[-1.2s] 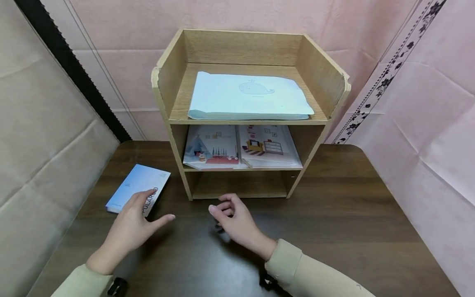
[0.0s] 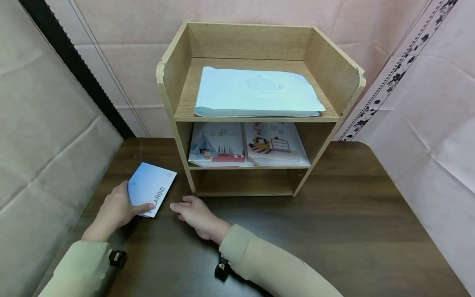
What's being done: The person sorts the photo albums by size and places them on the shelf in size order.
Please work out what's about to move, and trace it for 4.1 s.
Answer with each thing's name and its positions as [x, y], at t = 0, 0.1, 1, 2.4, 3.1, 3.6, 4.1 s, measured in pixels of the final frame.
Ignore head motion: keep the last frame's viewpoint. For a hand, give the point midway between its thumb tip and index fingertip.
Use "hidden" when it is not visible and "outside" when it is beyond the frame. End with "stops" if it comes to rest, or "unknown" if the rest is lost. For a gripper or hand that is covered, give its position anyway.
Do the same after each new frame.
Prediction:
blue and white Polaroid photo album: [151, 189] [153, 192] [160, 207] [188, 227] [222, 217] [230, 209] [232, 203]
left hand: [139, 195] [141, 197] [144, 208] [167, 234] [202, 215] [210, 202] [213, 201]
right hand: [175, 201] [175, 201] [173, 205] [201, 220] [234, 214] [242, 211] [244, 207]

